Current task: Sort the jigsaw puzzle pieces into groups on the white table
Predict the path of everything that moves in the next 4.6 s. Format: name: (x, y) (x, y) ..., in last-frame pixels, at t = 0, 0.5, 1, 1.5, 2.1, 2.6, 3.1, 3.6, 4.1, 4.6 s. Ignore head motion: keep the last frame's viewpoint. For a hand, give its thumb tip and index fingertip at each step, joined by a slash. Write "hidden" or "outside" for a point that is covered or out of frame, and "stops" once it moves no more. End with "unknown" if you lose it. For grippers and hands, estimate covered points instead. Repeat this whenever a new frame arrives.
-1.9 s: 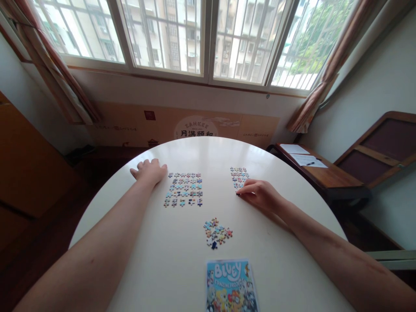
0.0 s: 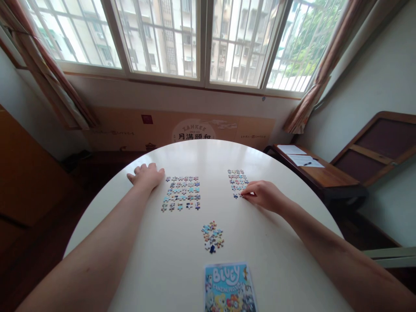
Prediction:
pale blue patterned puzzle piece: (219, 233) (219, 233) (219, 234) (250, 212) (251, 198) (247, 195) stops
tan multicolored puzzle piece: (213, 225) (213, 225) (213, 225) (213, 225) (213, 225) (213, 225) (213, 225) (214, 224) (251, 208) (255, 207)
right hand: (245, 196)/(242, 198) (245, 195)/(241, 197) (226, 235)/(219, 239) (257, 210)/(254, 215) (257, 201)/(252, 202) (249, 197)/(247, 198) (249, 193)/(247, 195) (228, 232)/(216, 228) (259, 209)/(254, 213) (260, 208)/(254, 209)

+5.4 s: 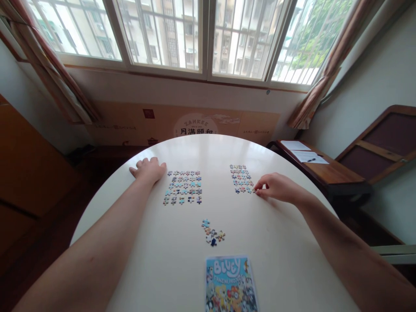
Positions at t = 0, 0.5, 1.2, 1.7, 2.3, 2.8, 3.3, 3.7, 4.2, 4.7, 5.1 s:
yellow patterned puzzle piece: (221, 236) (221, 236) (221, 236) (218, 237) (231, 231) (241, 202) (234, 204) (237, 205) (229, 204) (241, 199) (239, 198)
right hand: (258, 192)/(256, 193) (258, 191)/(255, 192) (250, 191)/(245, 195) (236, 247)/(224, 248) (237, 229)/(237, 238) (245, 202)/(243, 206) (240, 207)/(236, 207) (244, 206)/(239, 209) (235, 208)/(230, 209) (246, 201)/(240, 203) (244, 200)/(239, 203)

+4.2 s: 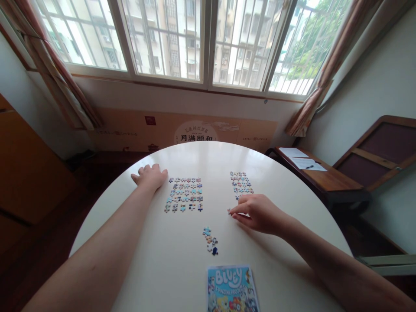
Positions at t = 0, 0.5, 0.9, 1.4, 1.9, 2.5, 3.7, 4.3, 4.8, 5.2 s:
yellow patterned puzzle piece: (230, 211) (242, 206) (240, 205) (240, 206) (239, 206) hidden (240, 205) stops
orange and blue puzzle piece: (211, 239) (211, 239) (211, 239) (211, 239) (211, 239) (211, 239) (255, 225) (247, 206) stops
right hand: (237, 215)/(232, 217) (247, 208)/(242, 210) (245, 208)/(240, 210) (244, 208)/(238, 210) (245, 209)/(239, 211) (234, 226)/(226, 224) (265, 224)/(255, 230) (252, 207)/(253, 211) (250, 207)/(251, 211) (221, 236)/(209, 231)

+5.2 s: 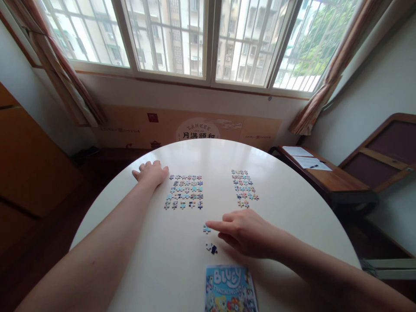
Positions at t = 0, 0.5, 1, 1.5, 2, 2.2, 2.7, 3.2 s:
sky blue puzzle piece: (207, 229) (247, 227) (256, 208) (253, 204) stops
navy and white puzzle piece: (212, 249) (212, 249) (212, 249) (212, 249) (212, 249) (210, 247) (251, 231) (263, 207)
right hand: (220, 234)/(209, 229) (255, 225)/(251, 232) (261, 207)/(256, 212) (258, 205)/(253, 209) (238, 225)/(226, 226) (226, 253)/(213, 254) (258, 234)/(255, 242) (266, 207)/(259, 209)

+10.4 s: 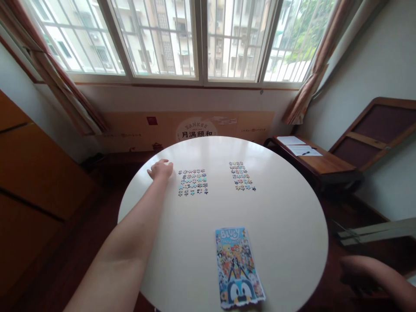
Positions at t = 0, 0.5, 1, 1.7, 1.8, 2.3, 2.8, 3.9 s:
teal puzzle piece: (204, 179) (204, 179) (204, 179) (207, 180) (211, 180) (220, 186) (227, 189) (230, 189)
left hand: (171, 164)/(168, 162) (172, 158)/(174, 157) (186, 163)/(186, 167) (198, 182)/(208, 183) (203, 184)/(213, 183) (208, 187)/(220, 188) (223, 195)/(226, 194) (228, 190)/(228, 192)

